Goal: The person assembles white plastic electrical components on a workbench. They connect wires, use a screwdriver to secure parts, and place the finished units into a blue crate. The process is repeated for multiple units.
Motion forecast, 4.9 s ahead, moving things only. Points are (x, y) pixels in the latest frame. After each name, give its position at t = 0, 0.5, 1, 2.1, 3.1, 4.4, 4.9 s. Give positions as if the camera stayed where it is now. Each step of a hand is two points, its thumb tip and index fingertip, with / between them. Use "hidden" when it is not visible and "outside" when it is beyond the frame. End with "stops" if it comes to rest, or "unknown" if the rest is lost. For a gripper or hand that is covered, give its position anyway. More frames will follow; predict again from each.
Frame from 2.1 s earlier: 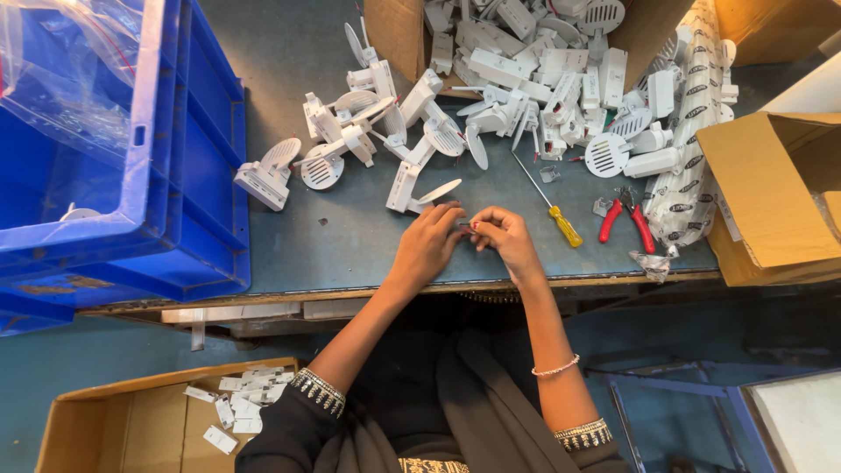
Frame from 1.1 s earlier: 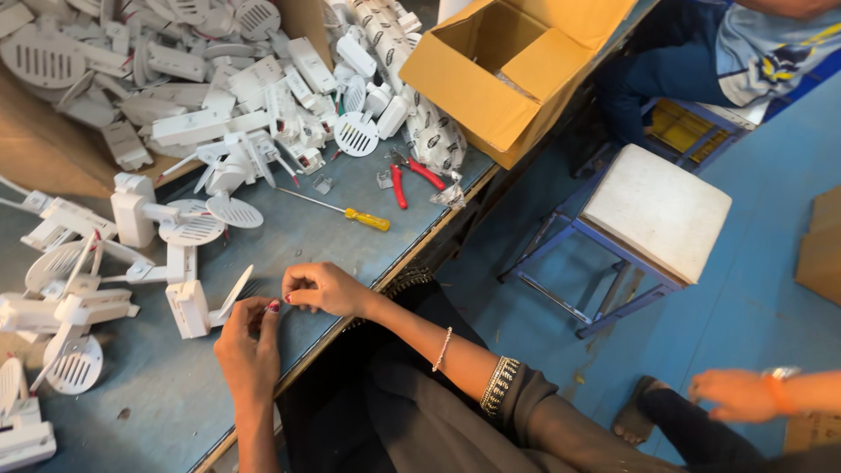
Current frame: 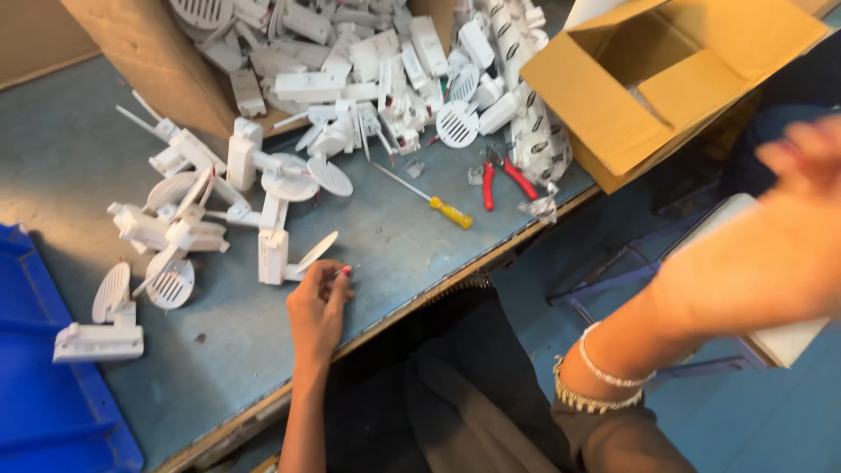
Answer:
white rectangular LED driver: hidden hidden hidden (393, 73) (398, 259) (401, 254) (419, 247)
yellow-handled screwdriver: (431, 201) (431, 201) (431, 201) (431, 201) (428, 193) (409, 250) (478, 183)
left hand: (342, 273)/(339, 271) (336, 261)/(333, 260) (352, 264)/(350, 260) (343, 259)/(339, 255) (356, 266)/(351, 260) stops
right hand: (779, 210)/(763, 167) (350, 271)/(344, 249) (366, 263)/(364, 259) (370, 75)/(396, 56) (446, 235)/(433, 203) (385, 278)/(371, 244) (553, 121)/(510, 182)

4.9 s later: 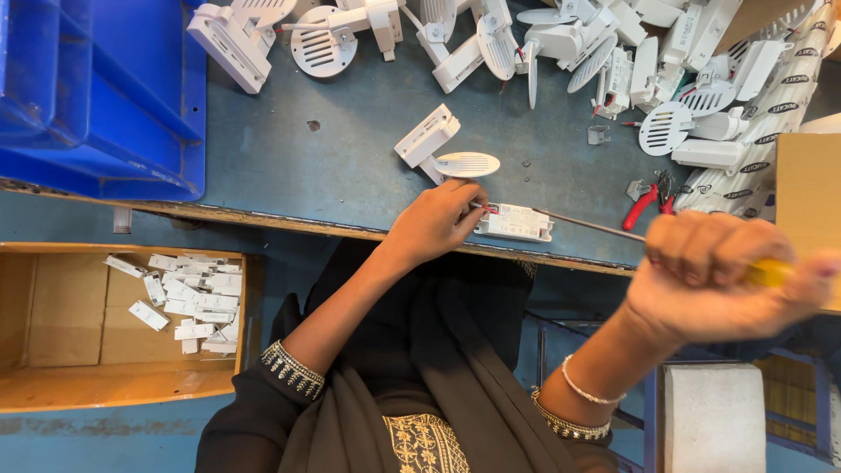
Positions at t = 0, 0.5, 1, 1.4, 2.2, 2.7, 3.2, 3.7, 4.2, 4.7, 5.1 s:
yellow-handled screwdriver: (677, 246) (613, 218) (609, 219) (601, 216) (608, 218) (607, 225) (596, 241) (601, 230) (612, 241) (609, 229) (610, 230)
right hand: (822, 266)/(724, 279) (741, 201)/(663, 241) (738, 202)/(664, 243) (713, 195)/(657, 239) (716, 199)/(666, 237) (713, 200)/(664, 241) (693, 230)/(650, 262) (701, 214)/(658, 248) (713, 236)/(664, 267) (717, 217)/(665, 251) (718, 215)/(667, 251)

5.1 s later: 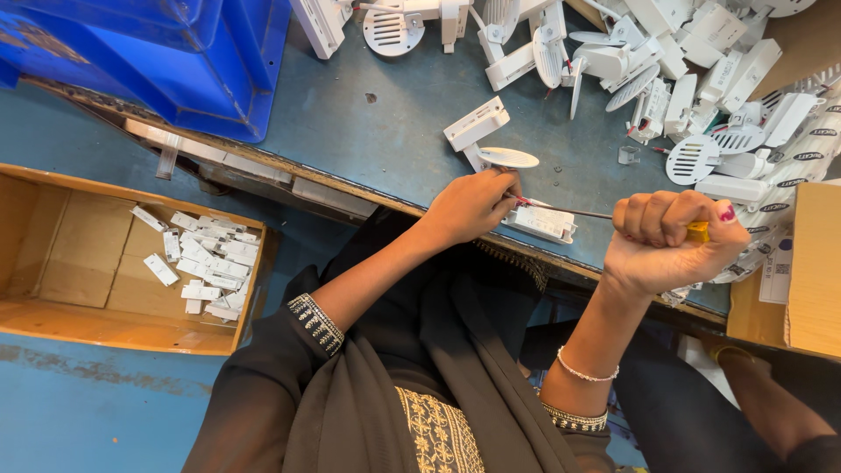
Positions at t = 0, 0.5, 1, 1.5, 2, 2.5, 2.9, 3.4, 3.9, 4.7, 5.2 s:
yellow-handled screwdriver: (626, 219) (611, 200) (609, 197) (609, 199) (616, 204) (626, 208) (656, 253) (587, 193) (583, 180) stops
small clear plastic terminal cover: (628, 155) (628, 155) (628, 155) (628, 155) (628, 155) (628, 155) (628, 155) (628, 155) (599, 169) (545, 194) (538, 197)
left hand: (516, 203)/(510, 195) (519, 203)/(518, 189) (514, 209)/(514, 202) (514, 209)/(513, 202) (518, 207)/(511, 201) (521, 206)/(517, 201) (505, 214)/(506, 200) (499, 210)/(499, 200) (493, 205)/(494, 199) (494, 199)/(497, 192) (494, 196)/(496, 189)
right hand: (727, 208)/(676, 243) (706, 172)/(662, 214) (708, 164)/(657, 209) (709, 168)/(658, 210) (711, 175)/(665, 214) (713, 174)/(671, 215) (765, 283)/(703, 287) (596, 214)/(603, 203) (614, 171)/(613, 152) (549, 202)/(556, 188) (539, 210)/(539, 186)

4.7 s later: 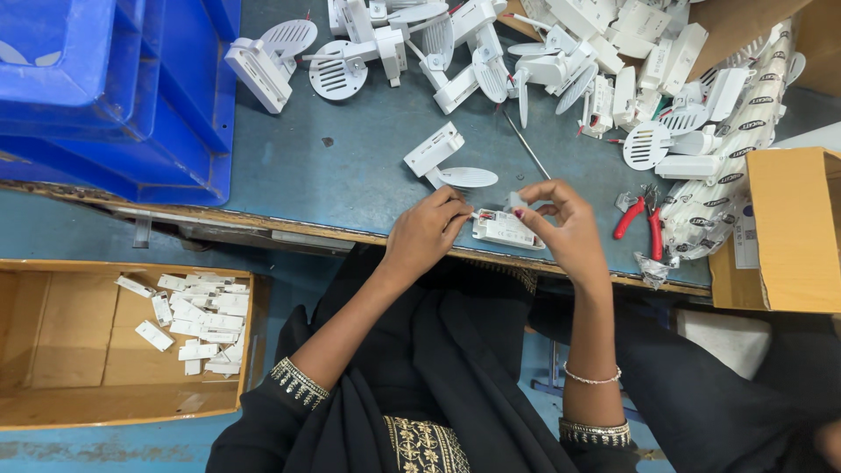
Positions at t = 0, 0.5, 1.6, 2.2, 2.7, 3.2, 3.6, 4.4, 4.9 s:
white track adapter with round vented disc: (439, 158) (437, 155) (439, 147) (437, 159) (436, 158) (437, 154) (438, 154) (251, 0) (67, 22)
white rectangular LED driver: (507, 230) (502, 228) (490, 214) (508, 226) (485, 223) (487, 219) (489, 218) outside hidden
small clear plastic terminal cover: (516, 202) (510, 205) (481, 203) hidden hidden hidden hidden hidden hidden
left hand: (467, 217)/(469, 210) (466, 214)/(468, 207) (465, 204)/(466, 197) (476, 222)/(476, 203) (469, 231)/(475, 213) (473, 226)/(469, 211) (478, 219)/(473, 208) outside outside
right hand: (520, 211)/(524, 196) (512, 219)/(508, 197) (489, 213)/(491, 197) (482, 232)/(485, 214) (476, 237)/(487, 209) (478, 233)/(486, 211) (477, 229)/(486, 210) (545, 194)/(528, 202) (533, 199)/(526, 204)

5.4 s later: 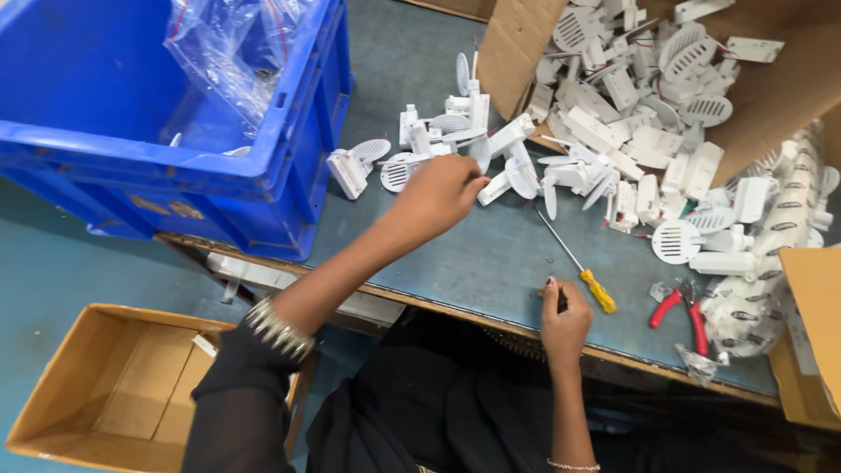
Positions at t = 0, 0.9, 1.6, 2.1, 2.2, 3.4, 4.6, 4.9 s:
white track adapter with round vented disc: (430, 134) (435, 131) (452, 100) (402, 196) (409, 211) (387, 222) (413, 225) (415, 224)
left hand: (484, 178)/(473, 177) (500, 126)/(491, 125) (446, 67)/(446, 70) (448, 206)/(458, 200) (457, 235)/(462, 231) (442, 245)/(443, 241) (467, 256)/(468, 249) (465, 258)/(466, 251)
right hand: (551, 281)/(547, 290) (553, 282)/(548, 292) (547, 282)/(544, 294) (539, 281)/(536, 290) (529, 277)/(528, 282) (515, 260)/(515, 255) (476, 267)/(480, 268) (481, 266)/(480, 260)

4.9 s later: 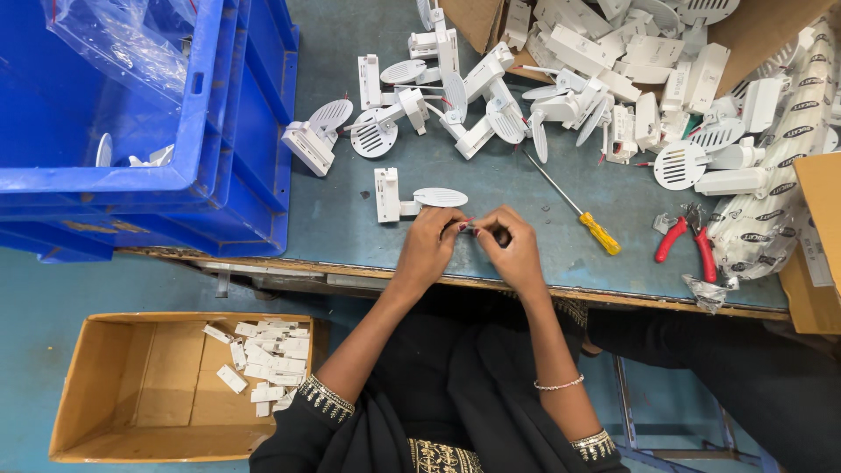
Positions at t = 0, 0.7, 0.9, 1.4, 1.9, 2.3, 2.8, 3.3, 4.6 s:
yellow-handled screwdriver: (581, 214) (581, 214) (581, 214) (581, 214) (581, 214) (581, 214) (581, 214) (581, 214) (642, 218)
white track adapter with round vented disc: (401, 197) (398, 201) (396, 197) (393, 196) (390, 195) (386, 197) (387, 196) (394, 195) (424, 194)
white rectangular LED driver: (647, 121) (647, 121) (647, 121) (647, 121) (647, 121) (636, 116) (610, 192) (506, 238) (513, 253)
left hand: (461, 226)/(461, 218) (457, 232)/(459, 226) (455, 226)/(455, 220) (454, 224)/(453, 219) (451, 224)/(451, 218) (448, 225)/(447, 219) (449, 225)/(449, 218) (457, 226)/(454, 219) (482, 237)/(480, 227)
right hand: (478, 230)/(477, 224) (477, 229)/(480, 223) (474, 230)/(479, 221) (469, 231)/(472, 229) (593, 144)/(594, 140) (623, 107)/(655, 98) (630, 200)/(637, 181) (539, 245)/(500, 223) (646, 238)/(641, 225)

